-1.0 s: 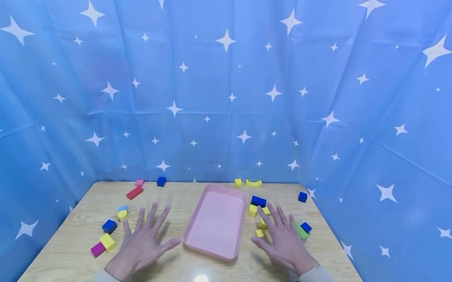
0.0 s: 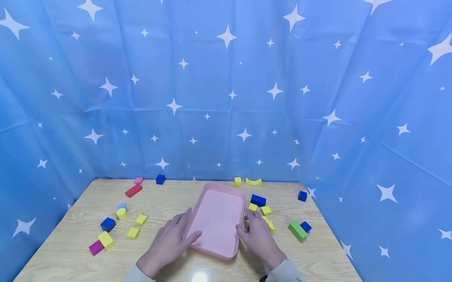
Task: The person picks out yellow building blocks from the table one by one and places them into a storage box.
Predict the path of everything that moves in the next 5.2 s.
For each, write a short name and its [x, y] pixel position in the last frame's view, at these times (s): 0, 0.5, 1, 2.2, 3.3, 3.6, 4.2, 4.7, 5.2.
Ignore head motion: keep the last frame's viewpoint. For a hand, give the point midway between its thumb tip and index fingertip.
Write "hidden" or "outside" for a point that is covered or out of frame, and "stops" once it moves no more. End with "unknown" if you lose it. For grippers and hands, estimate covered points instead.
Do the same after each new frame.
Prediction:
pink plastic tray: [216, 220] [213, 221] [210, 229] stops
yellow half-round block: [271, 226] [271, 226] [271, 226] [271, 226] [273, 224] [276, 219] [262, 217] [244, 220] [226, 233]
left hand: [201, 221] [194, 222] [192, 220] stops
right hand: [244, 219] [242, 218] [239, 220] [273, 220] [276, 225] [278, 220] [264, 217] [247, 222] [226, 236]

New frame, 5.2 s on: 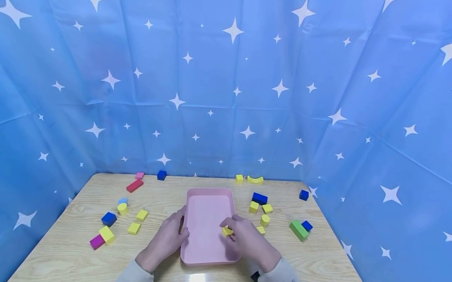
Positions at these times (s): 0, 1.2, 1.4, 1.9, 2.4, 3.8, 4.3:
yellow half-round block: [227, 231] [216, 245] stops
yellow cube block: [261, 230] [261, 230] [261, 230] [261, 230] [261, 230] [255, 229] [250, 221]
right hand: [228, 234] [225, 238] [231, 234] [245, 225] [261, 225] [258, 231] [252, 222]

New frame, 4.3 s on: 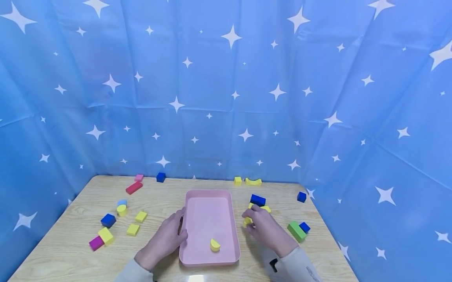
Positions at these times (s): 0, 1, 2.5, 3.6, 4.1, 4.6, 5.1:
yellow cube block: [248, 222] [204, 219] [198, 228] stops
right hand: [250, 223] [207, 222] [207, 222] [235, 208] [250, 206] stops

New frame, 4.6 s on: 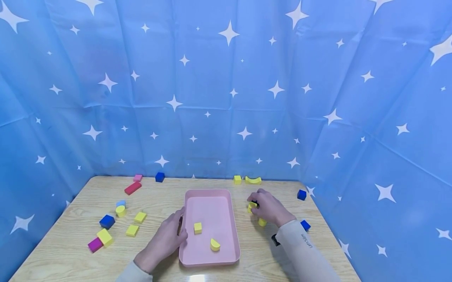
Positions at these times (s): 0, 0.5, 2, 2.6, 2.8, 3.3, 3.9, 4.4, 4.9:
yellow cube block: [251, 208] [251, 206] [245, 205] [233, 207] [230, 212] [223, 223] [221, 229] stops
right hand: [255, 207] [252, 208] [245, 209] [234, 213] [231, 217] [226, 228] [223, 231] [223, 230] [225, 227]

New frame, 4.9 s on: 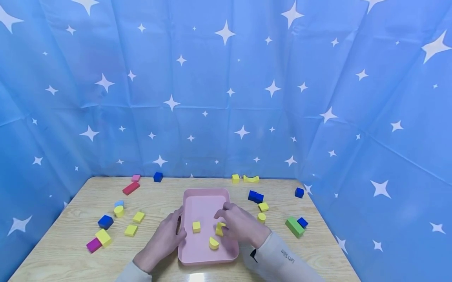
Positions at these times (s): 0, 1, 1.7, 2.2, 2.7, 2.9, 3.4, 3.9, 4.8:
yellow cylinder block: [261, 218] [261, 218] [261, 218] [261, 218] [261, 218] [261, 218] [260, 219] [257, 219] [244, 219]
right hand: [224, 226] [242, 217] [260, 216] [260, 220] [261, 221] [261, 221] [260, 221] [258, 219] [245, 222]

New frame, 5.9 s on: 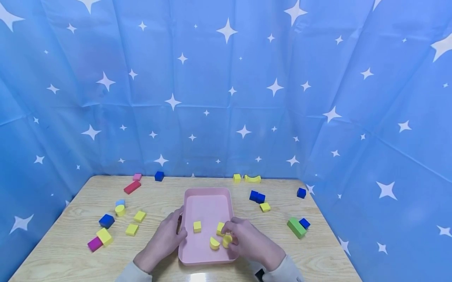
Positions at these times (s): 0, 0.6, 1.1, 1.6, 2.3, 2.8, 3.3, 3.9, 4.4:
right hand: [231, 242] [230, 241] [232, 235] [237, 225] [255, 212] [265, 206] [271, 202] stops

